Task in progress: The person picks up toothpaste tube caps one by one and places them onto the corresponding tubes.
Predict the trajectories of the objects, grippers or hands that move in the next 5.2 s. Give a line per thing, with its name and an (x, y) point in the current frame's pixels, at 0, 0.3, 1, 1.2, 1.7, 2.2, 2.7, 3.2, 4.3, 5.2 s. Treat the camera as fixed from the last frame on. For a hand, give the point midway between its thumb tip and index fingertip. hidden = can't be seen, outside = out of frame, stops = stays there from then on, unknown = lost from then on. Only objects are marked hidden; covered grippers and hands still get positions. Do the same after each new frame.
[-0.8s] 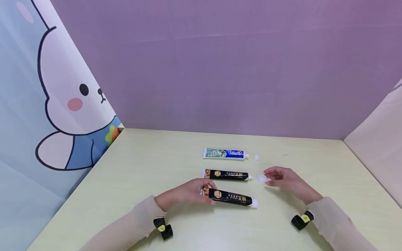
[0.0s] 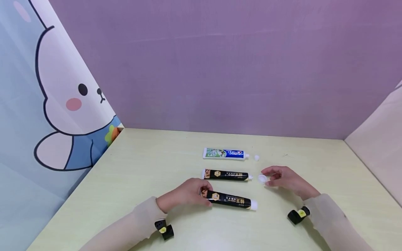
left hand: (211, 201) (210, 201) (210, 201) (210, 201) (210, 193) (211, 181) (214, 175) (215, 176) (214, 180) (218, 178)

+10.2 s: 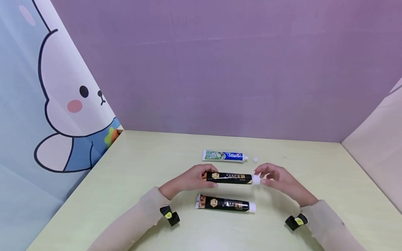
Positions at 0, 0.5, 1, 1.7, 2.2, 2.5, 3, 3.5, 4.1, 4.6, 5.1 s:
right hand: (258, 175) (256, 180) (257, 181) (257, 179) (258, 183) (259, 177) (256, 184) (257, 182) (256, 181) (257, 180) (258, 183)

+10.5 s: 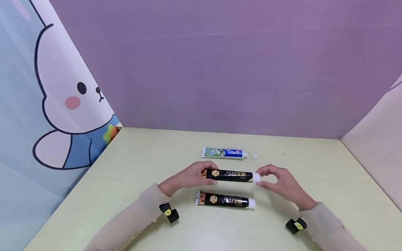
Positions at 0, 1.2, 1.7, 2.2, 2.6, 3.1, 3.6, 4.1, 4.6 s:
right hand: (256, 179) (254, 178) (255, 179) (254, 179) (253, 179) (253, 179) (252, 177) (256, 174) (256, 166)

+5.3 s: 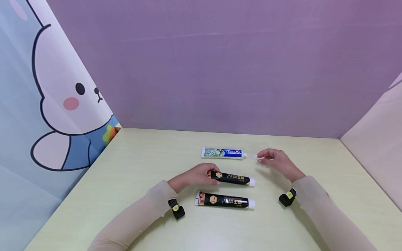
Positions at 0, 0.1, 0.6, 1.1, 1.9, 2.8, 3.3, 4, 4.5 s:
left hand: (219, 181) (219, 181) (216, 182) (215, 182) (214, 182) (214, 182) (215, 180) (213, 166) (211, 162)

